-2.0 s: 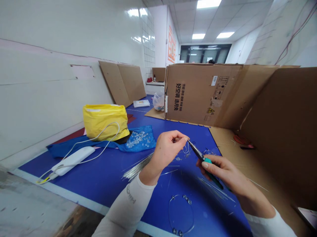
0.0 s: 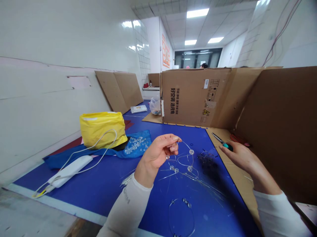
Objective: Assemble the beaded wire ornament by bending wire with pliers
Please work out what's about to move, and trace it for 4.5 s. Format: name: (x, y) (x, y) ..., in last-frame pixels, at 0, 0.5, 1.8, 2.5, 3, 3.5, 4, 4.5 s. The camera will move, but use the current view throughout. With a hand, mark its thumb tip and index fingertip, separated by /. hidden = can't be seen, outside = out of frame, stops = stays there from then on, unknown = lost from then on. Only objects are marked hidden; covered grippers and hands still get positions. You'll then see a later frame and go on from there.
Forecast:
green-handled needle-nose pliers: (225, 145) (235, 159) (241, 162) stops
wire ornament with clear beads: (180, 158) (181, 154) (190, 163) (192, 170) stops
left hand: (180, 138)/(179, 143) (182, 139)/(181, 142) (197, 152)/(196, 154) (199, 156)/(198, 158) (198, 154)/(198, 157) stops
right hand: (219, 146)/(223, 151) (230, 155)/(231, 152) (197, 159)/(195, 160) (200, 163)/(195, 165) (200, 163)/(196, 165) (201, 162)/(194, 165) (197, 161)/(193, 161) (196, 157)/(194, 162)

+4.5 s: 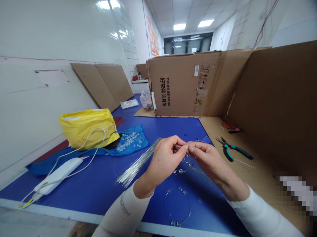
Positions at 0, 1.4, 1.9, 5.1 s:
wire ornament with clear beads: (182, 161) (181, 157) (180, 158) (168, 141)
left hand: (187, 146)/(188, 149) (189, 147)/(189, 148) (187, 148)/(189, 149) (168, 128)/(167, 130)
right hand: (187, 148)/(185, 153) (188, 152)/(186, 155) (187, 154)/(187, 156) (225, 143)/(227, 140)

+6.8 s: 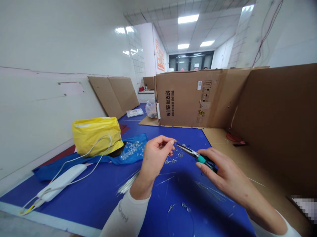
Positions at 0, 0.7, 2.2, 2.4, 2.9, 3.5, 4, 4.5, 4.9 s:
right hand: (198, 163)/(195, 156) (196, 163)/(193, 159) (197, 164)/(191, 161) (197, 165)/(191, 160) (197, 162)/(191, 158) (198, 163)/(193, 165) (198, 162)/(193, 163) (198, 162)/(194, 165) (198, 161)/(198, 172)

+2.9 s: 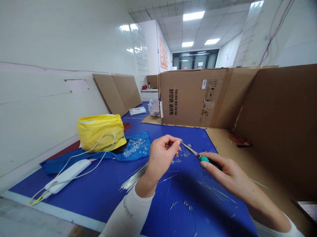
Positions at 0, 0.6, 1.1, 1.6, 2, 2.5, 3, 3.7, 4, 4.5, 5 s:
right hand: (200, 161)/(194, 157) (201, 162)/(196, 164) (201, 161)/(196, 162) (201, 161)/(197, 164) (202, 160)/(201, 171) (202, 162)/(196, 158) (201, 162)/(198, 159) (202, 162)/(198, 159) (202, 162)/(198, 160) (203, 163)/(199, 162) (202, 163)/(199, 162)

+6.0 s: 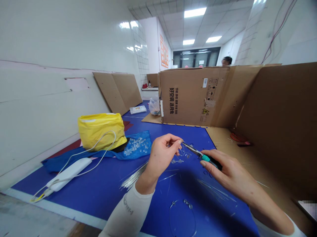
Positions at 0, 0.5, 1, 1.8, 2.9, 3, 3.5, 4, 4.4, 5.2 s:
green-handled needle-nose pliers: (204, 157) (205, 157) (215, 150) (216, 150) (217, 146) (219, 143) (234, 152) (233, 156) (233, 156) (240, 159)
wire ornament with clear beads: (180, 152) (180, 151) (181, 153) (187, 164) (184, 155) (183, 154) (183, 154) (183, 154) (184, 154) (189, 163)
left hand: (182, 140)/(182, 142) (179, 140)/(181, 141) (182, 139)/(180, 141) (186, 144)/(184, 146) (186, 141)/(183, 143) (185, 140)/(182, 142) (185, 140)/(182, 141) (186, 141)/(183, 142) (187, 142)/(185, 143) (196, 152)/(194, 152)
right hand: (202, 161)/(198, 157) (203, 161)/(198, 156) (212, 154)/(208, 148) (212, 154)/(209, 148) (215, 148)/(212, 144) (217, 146)/(215, 142) (231, 153)/(236, 158) (229, 158)/(235, 160) (226, 154)/(231, 158) (198, 153)/(194, 155)

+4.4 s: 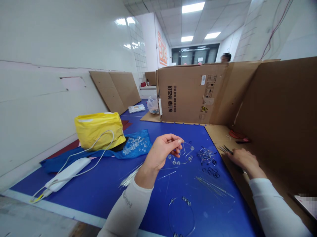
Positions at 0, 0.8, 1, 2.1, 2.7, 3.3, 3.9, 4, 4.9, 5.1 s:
green-handled needle-nose pliers: (232, 153) (237, 157) stops
wire ornament with clear beads: (182, 152) (187, 161) (186, 162) (192, 157) (193, 155) (192, 154) (190, 153) (190, 154) (188, 164) (188, 165)
left hand: (185, 141)/(183, 142) (194, 150)/(192, 150) (193, 149)/(193, 149) (192, 148)/(196, 149) (189, 146)/(195, 144) (190, 146)/(191, 146) (189, 145)/(190, 146) (189, 144)/(191, 147) (193, 154)/(193, 158) (193, 153)/(193, 158)
right hand: (224, 151)/(230, 155) (195, 151)/(192, 153) (194, 153)/(194, 156) (203, 149)/(203, 155) (206, 145)/(208, 152) (206, 144)/(207, 150) (202, 146)/(201, 150) (201, 146)/(201, 150) (197, 150)/(196, 159) (195, 154)/(195, 159)

